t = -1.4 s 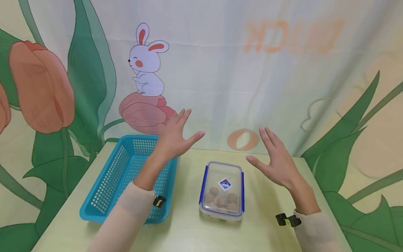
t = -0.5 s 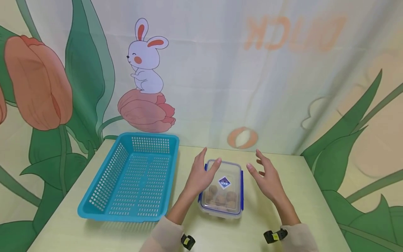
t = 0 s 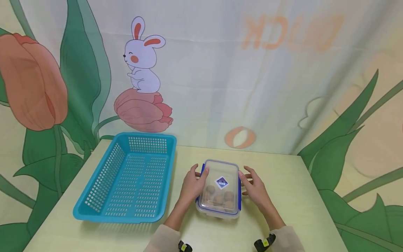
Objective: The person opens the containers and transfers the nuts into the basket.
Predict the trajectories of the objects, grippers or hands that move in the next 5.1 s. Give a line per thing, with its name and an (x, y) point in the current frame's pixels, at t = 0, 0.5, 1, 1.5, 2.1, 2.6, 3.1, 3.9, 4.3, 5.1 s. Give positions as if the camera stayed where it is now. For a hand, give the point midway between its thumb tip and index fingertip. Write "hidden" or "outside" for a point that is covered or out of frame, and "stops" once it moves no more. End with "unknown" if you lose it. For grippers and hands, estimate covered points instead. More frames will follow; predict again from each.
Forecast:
left hand: (202, 163) (206, 167) (207, 169) (207, 170) (206, 170) (205, 170) (206, 170) (206, 170) (204, 170) (202, 167)
right hand: (238, 165) (236, 171) (235, 173) (234, 171) (237, 173) (237, 174) (232, 177) (232, 177) (234, 178) (238, 175)

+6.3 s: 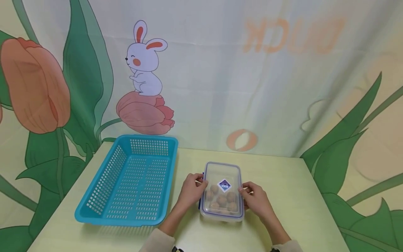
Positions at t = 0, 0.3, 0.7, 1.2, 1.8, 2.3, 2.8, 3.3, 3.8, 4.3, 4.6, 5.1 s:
clear lid with blue seal: (223, 189) (223, 189) (224, 187) (227, 187) (240, 175) (255, 164) (266, 152) (274, 150) (274, 166) (278, 180) (283, 186) (287, 192)
left hand: (205, 174) (205, 174) (206, 173) (209, 172) (221, 161) (233, 151) (243, 142) (244, 140) (248, 155) (253, 169) (256, 174) (262, 180)
right hand: (237, 183) (237, 183) (238, 182) (241, 181) (254, 170) (270, 161) (284, 152) (289, 152) (287, 160) (288, 173) (292, 176) (295, 184)

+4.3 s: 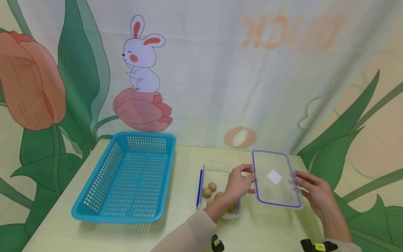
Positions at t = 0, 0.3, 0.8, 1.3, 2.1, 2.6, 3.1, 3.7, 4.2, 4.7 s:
clear lid with blue seal: (276, 178) (280, 183) (285, 190) (284, 198) (282, 201) stops
left hand: (250, 167) (254, 172) (259, 177) (258, 186) (257, 191) (257, 191) (261, 191) (255, 177) (234, 170) (229, 178)
right hand: (286, 170) (289, 173) (292, 182) (291, 189) (291, 195) (291, 196) (293, 192) (283, 176) (252, 170) (239, 172)

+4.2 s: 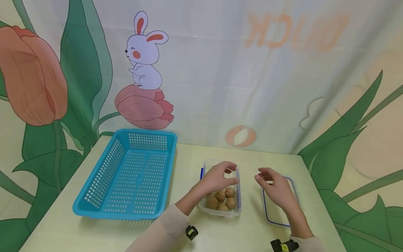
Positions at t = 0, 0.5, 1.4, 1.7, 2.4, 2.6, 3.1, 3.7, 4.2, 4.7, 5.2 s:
walnut: (230, 192) (230, 192) (230, 192) (230, 192) (230, 192) (230, 192) (232, 183) (225, 181) (197, 155) (170, 140) (159, 135)
left hand: (235, 169) (230, 177) (230, 181) (229, 183) (229, 185) (230, 186) (231, 180) (225, 178) (199, 155) (174, 140) (162, 135)
right hand: (253, 169) (240, 171) (235, 175) stops

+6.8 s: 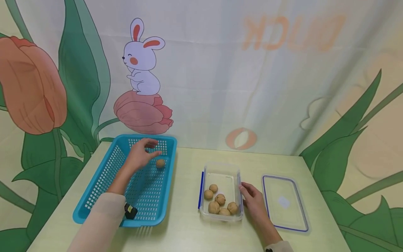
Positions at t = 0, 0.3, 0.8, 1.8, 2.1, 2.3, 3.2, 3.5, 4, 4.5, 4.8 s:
walnut: (220, 200) (220, 200) (220, 200) (220, 200) (220, 200) (220, 200) (221, 199) (221, 199) (222, 197) (216, 187) (198, 178)
left hand: (163, 145) (166, 142) (191, 143) (228, 180) (225, 187) (224, 189) (221, 189) (220, 190) (223, 192) (217, 182) (200, 172)

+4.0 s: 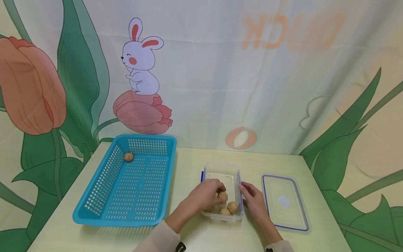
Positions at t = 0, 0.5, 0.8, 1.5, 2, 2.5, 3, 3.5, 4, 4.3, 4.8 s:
walnut: (222, 197) (215, 187) (197, 177) (158, 169) (155, 173) (154, 171) (159, 185) stops
left hand: (223, 191) (217, 181) (200, 172) (163, 165) (160, 167) (158, 166) (161, 165) (197, 174) (223, 188) (230, 193) (232, 198)

